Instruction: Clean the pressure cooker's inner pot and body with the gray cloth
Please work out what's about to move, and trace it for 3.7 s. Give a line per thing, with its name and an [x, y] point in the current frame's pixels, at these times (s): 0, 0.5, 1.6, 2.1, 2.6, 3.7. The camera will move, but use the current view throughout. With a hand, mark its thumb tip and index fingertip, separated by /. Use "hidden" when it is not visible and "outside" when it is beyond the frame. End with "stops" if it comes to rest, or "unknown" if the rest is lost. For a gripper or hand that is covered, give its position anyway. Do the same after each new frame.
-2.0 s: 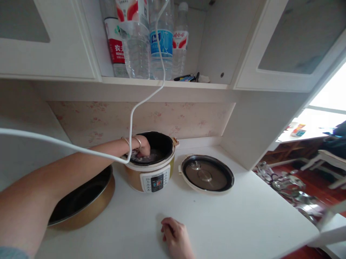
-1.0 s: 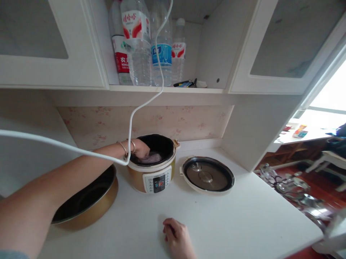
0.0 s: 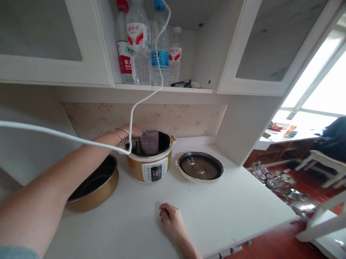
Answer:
gray patterned cloth: [147, 142] [145, 136] [178, 202] [178, 207] stops
gold inner pot with black interior: [93, 184] [93, 184] [93, 184] [93, 184] [84, 183] [143, 131]
left hand: [141, 134]/[138, 134] [135, 127]/[139, 127] [164, 209]/[166, 213] [112, 217]/[116, 220] [111, 215]/[116, 218] [111, 213]/[116, 214]
right hand: [164, 211]/[158, 211] [163, 218]/[157, 218] outside [112, 194]/[116, 193] [104, 180]/[102, 186] [155, 133]/[154, 135]

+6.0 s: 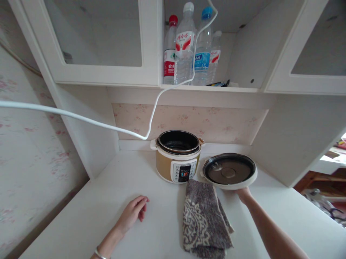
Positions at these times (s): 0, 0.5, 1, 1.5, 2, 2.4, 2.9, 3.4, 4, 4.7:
white and brown cooker lid: hidden hidden hidden [184, 132] [173, 138] [174, 138] [175, 138] [176, 138] [176, 139] [179, 134]
left hand: [148, 200]/[149, 204] [147, 198]/[149, 203] [147, 198]/[149, 203] [146, 195]/[147, 201] [145, 194]/[147, 200] [146, 194]/[148, 201] [153, 147]/[153, 142] [154, 145]/[155, 140] [154, 144]/[156, 140] [159, 151]/[163, 147]

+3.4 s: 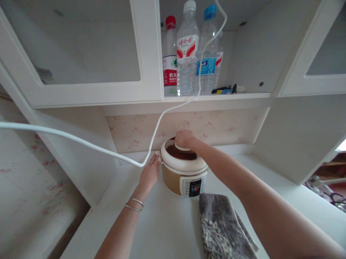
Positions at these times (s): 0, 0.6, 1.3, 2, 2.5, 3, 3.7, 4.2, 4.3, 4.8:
gray patterned cloth: [224, 227] [224, 227] [224, 227] [218, 227] [182, 123] [188, 138] [195, 153] [195, 145] [193, 151] [168, 149]
white and brown cooker lid: [184, 154] [185, 154] [191, 154] [195, 153] stops
left hand: [159, 162]/[159, 156] [160, 161]/[160, 155] [168, 170]/[170, 164] [215, 246]/[227, 230] [179, 123]/[175, 114] unknown

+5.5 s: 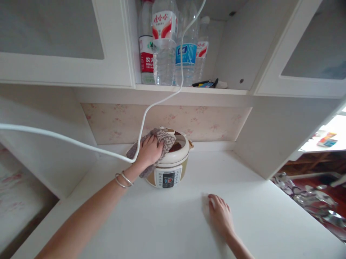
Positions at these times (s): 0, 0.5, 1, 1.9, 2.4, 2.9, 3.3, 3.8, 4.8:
gray patterned cloth: [156, 144] [171, 152] hidden hidden [155, 136] [177, 135] [164, 148] [155, 145] [145, 137]
left hand: [161, 142]/[159, 138] [164, 139]/[170, 135] [142, 150]/[142, 144] [140, 148]/[141, 143] [140, 148]/[142, 144] [140, 149]/[142, 143] [139, 149]/[142, 144] [137, 151]/[140, 145] [135, 159]/[136, 158]
right hand: [210, 201]/[206, 197] [164, 162]/[174, 147] unknown

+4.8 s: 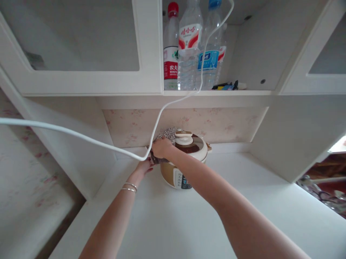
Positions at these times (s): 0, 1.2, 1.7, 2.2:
gray patterned cloth: [164, 140] [235, 165] [300, 214] [287, 225]
white and brown cooker lid: [185, 145] [200, 145] [232, 145] [235, 145]
gold and white pressure cooker body: [181, 170] [198, 167] [229, 167] [234, 168]
left hand: [155, 162]/[155, 161] [173, 154]/[172, 152] [209, 155]/[207, 160] [205, 187]/[205, 185]
right hand: [152, 152]/[153, 149] [246, 161]/[237, 159] [320, 207]/[297, 197] [334, 224]/[329, 221]

